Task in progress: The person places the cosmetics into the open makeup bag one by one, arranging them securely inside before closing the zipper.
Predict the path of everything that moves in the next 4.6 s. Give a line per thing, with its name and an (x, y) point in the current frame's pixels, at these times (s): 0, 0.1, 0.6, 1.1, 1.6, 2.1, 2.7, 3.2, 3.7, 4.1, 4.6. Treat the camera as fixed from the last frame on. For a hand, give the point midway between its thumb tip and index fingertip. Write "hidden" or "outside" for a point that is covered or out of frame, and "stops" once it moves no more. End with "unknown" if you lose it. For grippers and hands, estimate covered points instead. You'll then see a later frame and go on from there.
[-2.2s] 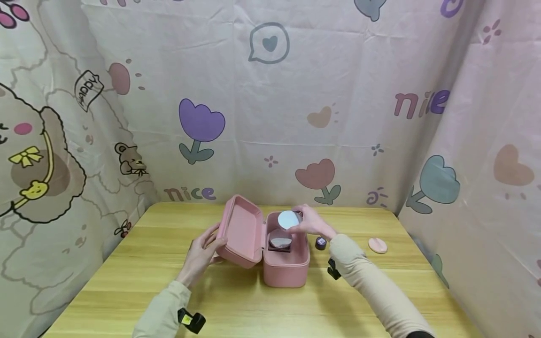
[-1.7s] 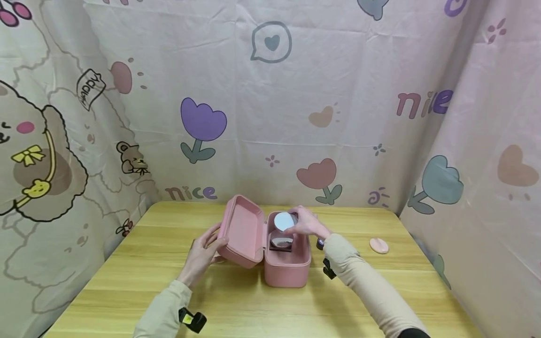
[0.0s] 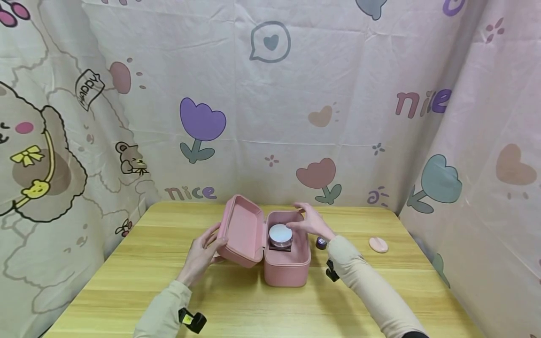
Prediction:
pink powder puff: (378, 244) (378, 244) (378, 244) (378, 244) (377, 243) (377, 242) (377, 242) (376, 242) (376, 242) (375, 240) (365, 229)
right hand: (286, 216) (289, 215) (309, 211) (338, 212) (376, 225) (378, 245) (376, 251) (375, 250) (375, 250) (374, 244) (363, 232)

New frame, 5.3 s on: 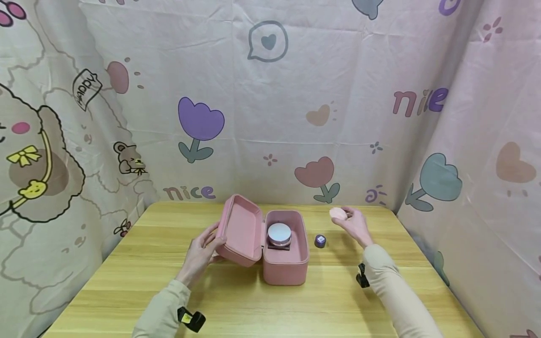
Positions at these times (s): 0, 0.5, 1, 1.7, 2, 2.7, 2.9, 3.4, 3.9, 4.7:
pink powder puff: (338, 214) (324, 209) (309, 208) (293, 211) (288, 213) (276, 231) stops
right hand: (334, 214) (320, 210) (305, 210) (288, 213) (283, 215) (285, 211) (288, 211) (307, 209) (317, 221) (315, 241)

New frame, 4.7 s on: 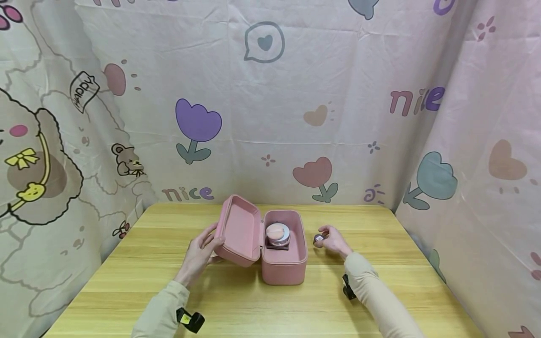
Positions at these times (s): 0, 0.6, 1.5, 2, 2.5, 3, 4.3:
small dark purple bottle: (318, 240) (319, 240) (318, 234) (315, 230) (309, 224) (294, 223) (275, 235)
right hand: (313, 241) (314, 242) (312, 238) (309, 234) (303, 227) (287, 228) (269, 241)

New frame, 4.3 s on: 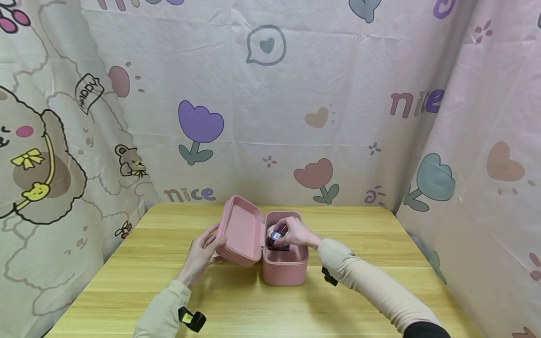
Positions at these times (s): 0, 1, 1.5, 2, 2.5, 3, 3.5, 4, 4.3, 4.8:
small dark purple bottle: (276, 236) (273, 244) hidden hidden hidden hidden hidden (309, 267) (309, 267) hidden
pink makeup case: (274, 248) (274, 248) (274, 248) (274, 248) (274, 248) (274, 248) (290, 253) (300, 253) stops
left hand: (216, 232) (215, 232) (215, 232) (216, 231) (206, 225) (196, 207) (204, 216) (206, 226) (209, 237) (213, 243)
right hand: (270, 241) (267, 245) (275, 234) (292, 225) (300, 238) (301, 237) (318, 242) (328, 243) stops

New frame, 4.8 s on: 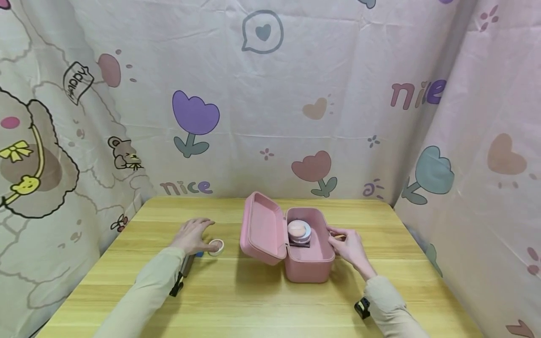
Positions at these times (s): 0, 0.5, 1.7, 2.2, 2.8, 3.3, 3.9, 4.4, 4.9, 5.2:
small round cream jar: (216, 247) (216, 247) (217, 246) (218, 245) (220, 240) (220, 230) (221, 215) (243, 202) (276, 199) (290, 199)
left hand: (209, 237) (206, 239) (209, 248) (210, 254) (216, 248) (217, 232) (219, 214) (240, 203) (274, 202) (287, 202)

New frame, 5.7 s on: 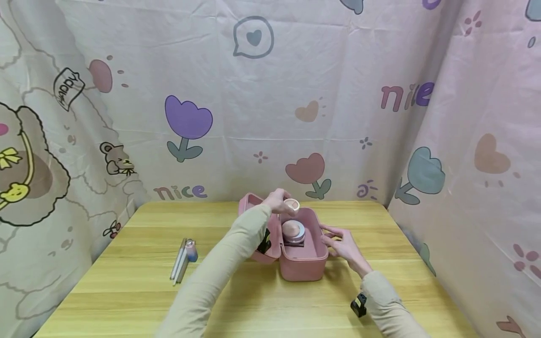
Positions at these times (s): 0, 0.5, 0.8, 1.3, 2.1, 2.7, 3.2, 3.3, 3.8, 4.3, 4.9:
small round cream jar: (291, 205) (293, 215) (288, 225) stops
left hand: (288, 208) (290, 218) (287, 216) (286, 210) (248, 185) (206, 214) (188, 233) (186, 237) (185, 246) (185, 249) (186, 242)

